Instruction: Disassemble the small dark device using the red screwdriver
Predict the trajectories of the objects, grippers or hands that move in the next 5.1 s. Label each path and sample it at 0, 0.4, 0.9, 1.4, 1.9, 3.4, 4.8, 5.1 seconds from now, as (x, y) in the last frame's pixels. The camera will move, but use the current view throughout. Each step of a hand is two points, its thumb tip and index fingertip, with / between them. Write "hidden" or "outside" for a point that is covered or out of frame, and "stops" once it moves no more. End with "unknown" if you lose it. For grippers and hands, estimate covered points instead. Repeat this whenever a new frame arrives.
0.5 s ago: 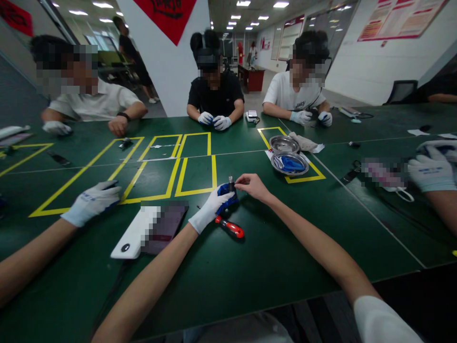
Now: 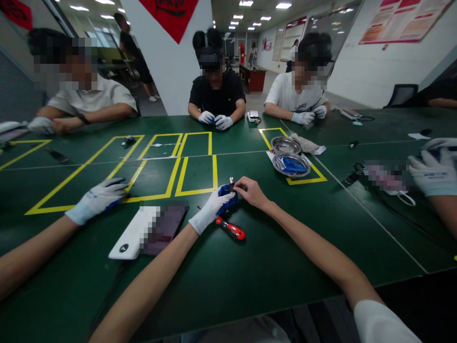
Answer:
small dark device with metal tip: (230, 193) (231, 194) (235, 198) (236, 200) (237, 200) (230, 193) (226, 188) (225, 189)
red screwdriver: (231, 228) (231, 228) (231, 228) (231, 228) (231, 228) (231, 228) (270, 186) (273, 186)
left hand: (236, 193)/(235, 187) (237, 194)/(236, 187) (241, 201)/(240, 189) (243, 204)/(242, 194) (243, 205)/(242, 193) (236, 194)/(233, 186) (230, 189)/(228, 181) (230, 191)/(228, 180)
right hand: (235, 188)/(235, 189) (237, 190)/(235, 189) (242, 196)/(241, 195) (244, 199)/(243, 198) (246, 201)/(244, 201) (249, 183)/(249, 183) (276, 181)/(276, 180) (279, 183)/(280, 180)

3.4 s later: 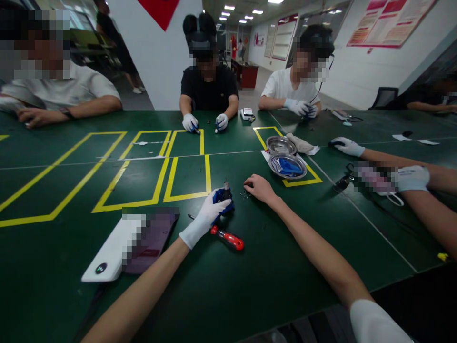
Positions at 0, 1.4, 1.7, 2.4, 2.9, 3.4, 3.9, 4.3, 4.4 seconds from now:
red screwdriver: (227, 237) (268, 190) (271, 190) (268, 191) (270, 191) (270, 191) (277, 190) (272, 192) (272, 192)
right hand: (245, 186)/(245, 185) (275, 186)/(275, 184) (278, 187)/(279, 185) (273, 194)/(278, 185) (276, 193)/(281, 186) (276, 192)/(281, 186) (284, 191)/(289, 185) (279, 194)/(284, 186) (278, 195)/(283, 186)

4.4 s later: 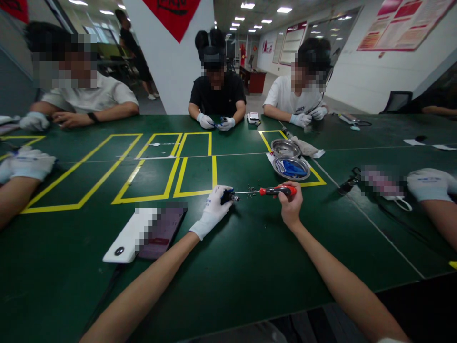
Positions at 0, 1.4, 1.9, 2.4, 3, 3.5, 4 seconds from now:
small dark device with metal tip: (228, 196) (185, 177) (80, 191) (86, 194) (86, 194) hidden hidden
red screwdriver: (274, 191) (275, 188) (275, 188) (274, 188) (276, 186) (280, 184) (290, 183)
left hand: (231, 200)/(233, 190) (198, 179)/(191, 174) (105, 193)/(78, 192) (136, 201)/(123, 184) (169, 177)/(167, 171) (222, 188)/(222, 178) (255, 183)/(255, 178)
right hand: (280, 193)/(285, 185) (284, 187)/(286, 185) (282, 186)/(285, 184) (283, 186)/(285, 184) (285, 185)/(287, 183) (290, 184)/(292, 183) (299, 182)/(302, 182)

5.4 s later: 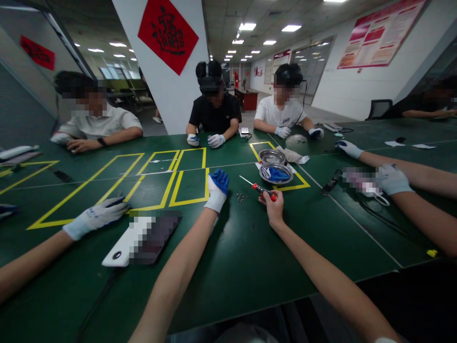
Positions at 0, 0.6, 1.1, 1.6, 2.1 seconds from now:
red screwdriver: (263, 191) (222, 221) (218, 224) stops
small dark device: (328, 187) (328, 187) (328, 187) (328, 187) (320, 191)
left hand: (210, 174)/(220, 171) (195, 186)/(204, 178) (201, 181)/(212, 176) (247, 213)/(248, 210) (233, 235)/(238, 229)
right hand: (266, 192)/(270, 192) (213, 234)/(220, 220) (201, 245)/(205, 241) (306, 194)/(312, 187) (313, 193)/(321, 190)

